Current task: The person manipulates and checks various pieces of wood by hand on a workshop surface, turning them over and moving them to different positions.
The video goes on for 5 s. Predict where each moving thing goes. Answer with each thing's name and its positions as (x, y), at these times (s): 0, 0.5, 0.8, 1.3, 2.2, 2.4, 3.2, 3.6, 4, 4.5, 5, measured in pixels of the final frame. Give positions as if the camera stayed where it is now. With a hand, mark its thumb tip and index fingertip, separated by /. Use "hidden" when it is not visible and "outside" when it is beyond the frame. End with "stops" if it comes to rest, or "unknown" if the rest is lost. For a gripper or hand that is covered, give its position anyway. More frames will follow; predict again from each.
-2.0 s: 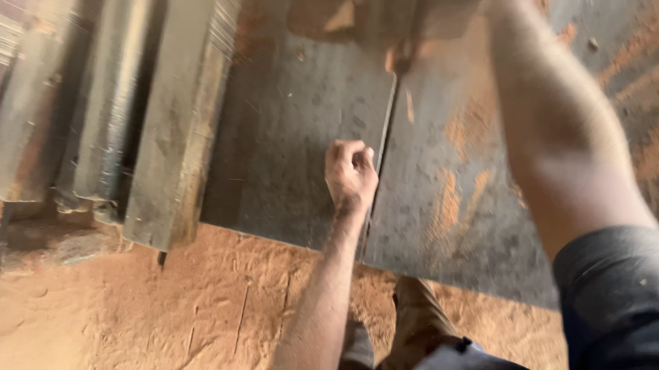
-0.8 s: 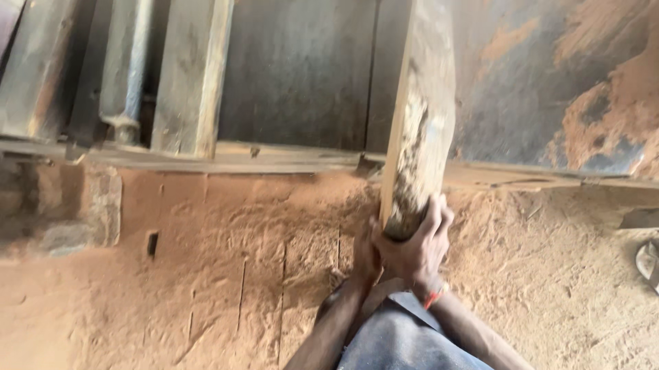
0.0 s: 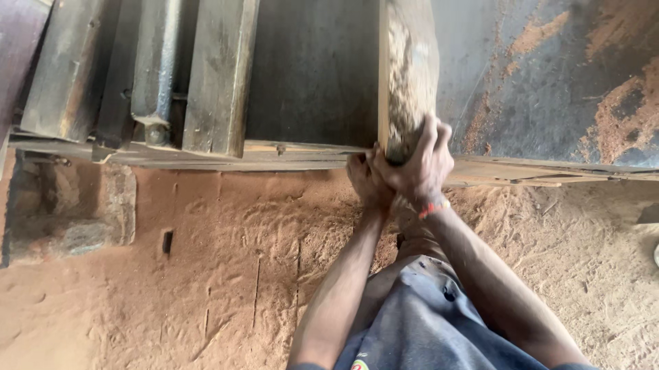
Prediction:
pale bark-covered timber slab: (409, 72) (413, 55) (413, 62) (413, 46) (414, 30) (411, 29) (413, 4) outside outside outside outside
reddish plank with knot and crack: hidden hidden hidden hidden hidden hidden hidden outside (652, 12) (545, 27) (475, 71)
left hand: (371, 154)/(375, 159) (390, 129)/(371, 122) (436, 138)/(378, 120) (438, 119)/(381, 97) (408, 90)/(381, 73) (404, 103)/(391, 74) (392, 57)/(382, 39) (388, 60)/(373, 39) (384, 64)/(364, 48) (393, 36)/(369, 26) (412, 85)/(378, 87)
right hand: (381, 150)/(434, 113) (415, 134)/(451, 103) (420, 152)/(437, 128) (418, 129)/(448, 97) (417, 89)/(442, 54) (412, 84)/(439, 50) (411, 47)/(435, 18) (608, 36)/(630, 19) (593, 47)/(620, 40) (548, 41)/(587, 38) (472, 104)/(512, 99)

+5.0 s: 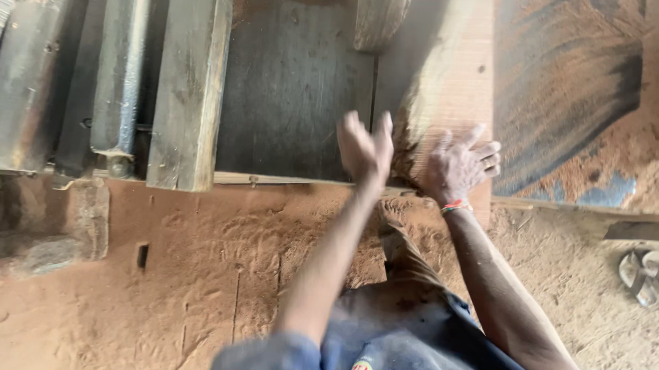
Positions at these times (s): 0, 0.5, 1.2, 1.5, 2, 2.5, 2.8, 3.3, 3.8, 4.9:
reddish plank with knot and crack: (451, 103) (387, 179) (380, 184) (382, 172) (388, 150) (390, 106) (391, 105) (389, 89) (392, 67) hidden
left hand: (389, 114)/(355, 114) (351, 232)/(338, 216) (352, 239)/(331, 225) (356, 231)/(334, 220) (362, 201)/(336, 192) (337, 141)/(322, 158) (368, 173)/(346, 159) (388, 167)/(354, 128) (377, 142)/(356, 96) (346, 102)/(318, 58)
right hand: (449, 132)/(488, 127) (379, 244)/(413, 220) (407, 265)/(428, 231) (411, 249)/(433, 219) (415, 212)/(442, 185) (416, 142)/(446, 117) (416, 165)/(449, 143) (422, 127)/(451, 111) (421, 93)/(451, 77) unknown

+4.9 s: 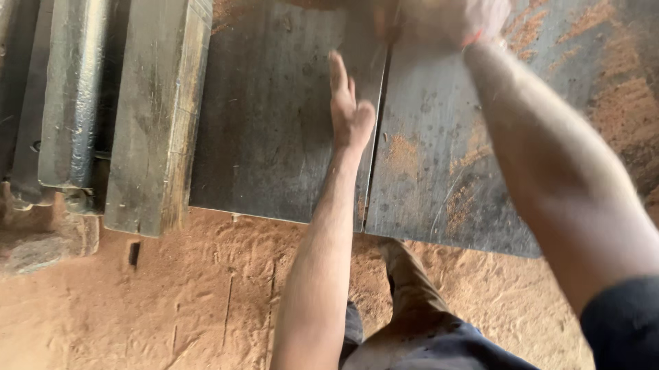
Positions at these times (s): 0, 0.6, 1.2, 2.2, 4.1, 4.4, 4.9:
reddish plank with knot and crack: hidden (421, 123) (383, 192) (403, 109) hidden hidden hidden
reddish plank with pale edge: hidden hidden hidden hidden outside outside (602, 205)
left hand: (362, 109)/(332, 55) (384, 217)/(366, 195) (356, 255)/(345, 239) (390, 157)/(364, 155) (390, 211)/(381, 184) (417, 267)/(413, 244) (438, 245)/(406, 219)

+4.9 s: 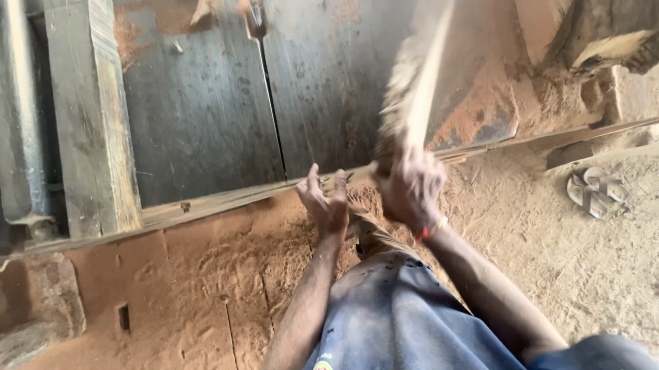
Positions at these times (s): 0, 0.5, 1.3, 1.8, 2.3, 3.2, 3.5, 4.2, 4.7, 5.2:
reddish plank with pale edge: (417, 82) (376, 133) (297, 155) (300, 142) (297, 117) (288, 94) (287, 80) (285, 34) (294, 64) (281, 135)
left hand: (339, 170)/(315, 165) (349, 166)/(313, 153) (304, 201)/(276, 195) (303, 180)/(278, 175) (286, 154)/(271, 147) (283, 144)/(263, 132) (281, 118)/(258, 105) (261, 99)/(246, 84) (284, 144)/(264, 139) (279, 186)/(278, 179)
right hand: (377, 168)/(416, 126) (382, 205)/(401, 184) (351, 225)/(354, 196) (352, 206)/(357, 181) (344, 174)/(357, 154) (328, 123)/(341, 109) (320, 96)/(331, 89) (305, 14)/(310, 14) (314, 90)/(312, 83) (306, 201)/(318, 181)

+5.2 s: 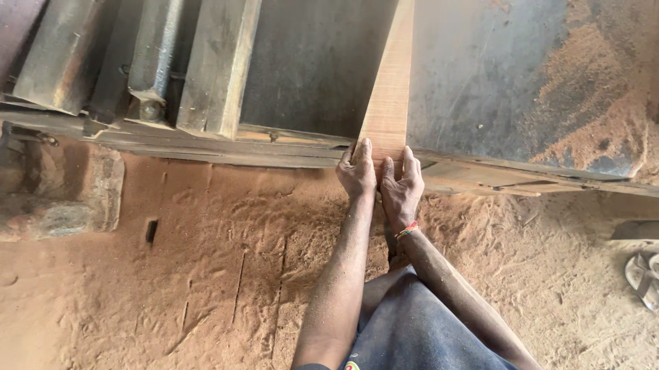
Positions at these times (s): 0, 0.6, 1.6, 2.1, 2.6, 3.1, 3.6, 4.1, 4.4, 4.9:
reddish plank with pale edge: (389, 92) (390, 79) (390, 35) (381, 20) hidden hidden hidden hidden hidden hidden
dark weathered wood slab: hidden hidden hidden hidden outside outside (614, 64) (414, 99) (361, 109) (369, 87)
left hand: (365, 141)/(363, 137) (375, 133)/(362, 129) (374, 62)/(364, 63) (348, 38)/(344, 39) (339, 125)/(335, 120) (362, 198)/(356, 191) (388, 213)/(386, 209) (384, 174)/(355, 155) (362, 169)/(336, 156) (373, 161)/(346, 148)
right hand: (389, 161)/(406, 147) (390, 151)/(410, 138) (396, 75)/(412, 65) (401, 37)/(417, 31) (657, 155)/(642, 160) (625, 94)/outside (567, 85)/(635, 74) (406, 171)/(447, 155) (377, 175)/(401, 161) (389, 142)/(419, 126)

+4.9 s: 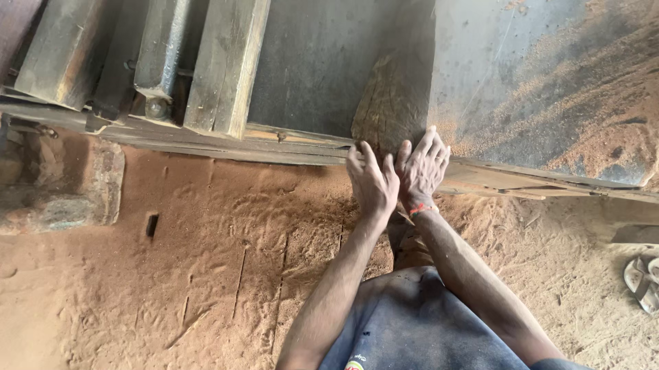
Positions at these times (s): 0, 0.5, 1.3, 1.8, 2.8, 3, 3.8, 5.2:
dark weathered wood slab: (396, 87) (403, 66) (411, 9) outside outside outside outside hidden
wide rough slab with holes: outside outside outside outside outside outside outside (605, 190)
left hand: (389, 159)/(361, 145) (394, 174)/(381, 136) (411, 125)/(390, 77) (403, 98)/(388, 47) (357, 200)/(359, 192) (401, 225)/(403, 213) (654, 188)/(603, 168) (477, 177)/(433, 167)
right hand: (406, 140)/(436, 124) (416, 114)/(442, 95) (427, 57)/(441, 45) (435, 24)/(439, 18) (564, 276)/(569, 272) (511, 298)/(514, 292) outside (581, 304)/(542, 308)

